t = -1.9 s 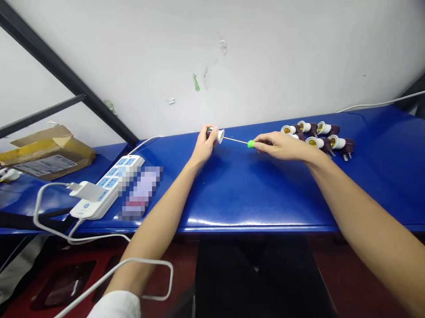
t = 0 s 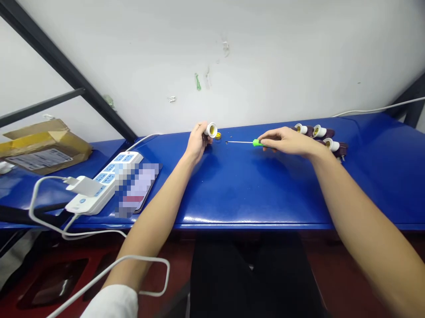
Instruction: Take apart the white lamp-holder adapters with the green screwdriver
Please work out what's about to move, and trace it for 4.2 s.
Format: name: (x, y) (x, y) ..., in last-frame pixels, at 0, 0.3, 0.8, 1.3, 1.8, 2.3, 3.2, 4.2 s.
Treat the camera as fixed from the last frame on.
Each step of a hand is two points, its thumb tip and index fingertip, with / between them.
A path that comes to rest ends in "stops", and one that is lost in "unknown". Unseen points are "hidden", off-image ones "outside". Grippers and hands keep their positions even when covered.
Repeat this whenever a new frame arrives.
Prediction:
green-handled screwdriver: (256, 143) (254, 146) (253, 146) (251, 143) (258, 123) (250, 134) (249, 136) (248, 141)
white lamp-holder shell: (212, 130) (213, 130) (213, 130) (213, 130) (207, 127) (215, 133) (219, 136) (219, 137)
left hand: (208, 119)/(208, 129) (210, 117)/(208, 129) (210, 117)/(208, 128) (211, 118)/(209, 129) (204, 118)/(206, 128) (212, 124)/(214, 133) (218, 126)/(217, 136) (219, 127)/(217, 137)
right hand: (258, 143)/(256, 145) (257, 147)/(254, 149) (257, 146)/(253, 148) (253, 145)/(250, 147) (260, 124)/(256, 125) (255, 135)/(249, 136) (255, 137)/(249, 138) (250, 142)/(250, 147)

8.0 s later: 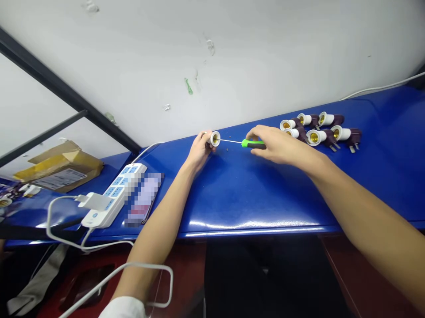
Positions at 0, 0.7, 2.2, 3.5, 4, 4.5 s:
green-handled screwdriver: (245, 143) (246, 143) (251, 139) (253, 144) (250, 137) (250, 131)
white lamp-holder shell: (215, 139) (216, 139) (212, 136) (209, 133) (208, 134) (227, 145)
brown plug body: (209, 145) (209, 145) (205, 143) (201, 143) (200, 144) (213, 154)
left hand: (214, 129)/(212, 137) (215, 130)/(213, 137) (210, 126)/(208, 136) (205, 123)/(205, 134) (205, 122)/(205, 134) (227, 132)/(225, 144)
right hand: (251, 149)/(246, 143) (251, 148)/(244, 141) (253, 145)/(246, 136) (257, 145)/(250, 140) (254, 140)/(250, 138) (235, 147)/(247, 139)

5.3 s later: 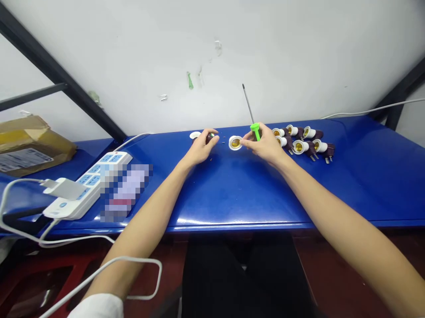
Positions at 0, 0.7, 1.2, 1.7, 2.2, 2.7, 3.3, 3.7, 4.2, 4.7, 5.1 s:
green-handled screwdriver: (255, 127) (253, 131) (250, 132) (253, 135) (258, 135) (259, 135) (255, 134) (257, 134) (249, 136) (247, 138) (252, 137)
white lamp-holder shell: (235, 143) (237, 148) (235, 148) (244, 147) (246, 149) (247, 147) (240, 149) (229, 155) (229, 155) (229, 156) (235, 154)
brown plug body: (211, 138) (208, 144) (206, 148) (206, 148) (206, 148) (206, 148) (206, 148) (207, 144) (208, 140) (203, 136) (205, 142)
brass threaded ring: (236, 143) (237, 148) (235, 148) (238, 148) (242, 147) (245, 146) (238, 145) (235, 151) (234, 151) (235, 149) (243, 150)
left hand: (220, 138)/(219, 135) (235, 157)/(237, 152) (233, 155)/(236, 152) (244, 151)/(243, 153) (249, 157)/(248, 157) (248, 153)/(243, 153) (239, 149)/(238, 150) (221, 145)/(224, 135) (211, 135)/(213, 127) (201, 127)/(205, 125) (206, 130)/(208, 134)
right hand: (235, 142)/(249, 135) (240, 148)/(250, 139) (237, 148)/(245, 140) (241, 156)/(244, 145) (246, 156)/(247, 147) (246, 154)/(251, 146) (241, 153)/(247, 146) (246, 147)/(251, 144) (233, 146)/(240, 145) (234, 150)/(237, 148) (245, 151)/(244, 147)

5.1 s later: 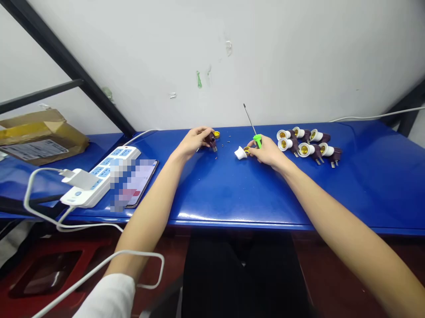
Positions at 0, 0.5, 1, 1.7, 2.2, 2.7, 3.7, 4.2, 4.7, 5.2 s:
brown plug body: (212, 140) (230, 142) stops
brown plug body: (202, 142) (202, 142) (199, 140) (196, 140) (196, 142) (195, 142) (188, 150) stops
left hand: (213, 129)/(214, 133) (202, 127)/(203, 124) (204, 145)/(205, 141) (201, 141)/(200, 137) (202, 144)/(202, 141) (199, 149)/(200, 138) (225, 143)/(226, 141) (215, 144)/(219, 141) (221, 148)/(223, 148) (221, 150)/(221, 150)
right hand: (250, 151)/(249, 147) (251, 152)/(250, 147) (251, 151)/(250, 148) (251, 152)/(251, 149) (251, 152)/(251, 149) (251, 153)/(252, 149) (252, 151)/(251, 148) (253, 149)/(254, 145) (254, 146)/(253, 141) (247, 144)/(245, 138)

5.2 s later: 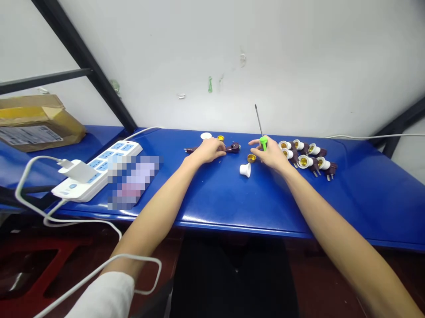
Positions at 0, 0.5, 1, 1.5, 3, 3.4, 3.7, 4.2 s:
green-handled screwdriver: (264, 140) (244, 136) (270, 137) (271, 140) (262, 140) (257, 141) stops
brown plug body: (234, 148) (237, 146) (254, 145) (254, 148) (247, 150) (243, 150) stops
left hand: (224, 153)/(224, 154) (223, 153)/(226, 152) (224, 152)/(226, 154) (222, 154)/(225, 157) (237, 144)/(237, 143) (243, 149)/(243, 144) stops
right hand: (251, 150)/(249, 145) (237, 151)/(238, 144) (252, 148)/(253, 142) (252, 152)/(252, 146) (245, 154)/(245, 147) (242, 156)/(242, 148) stops

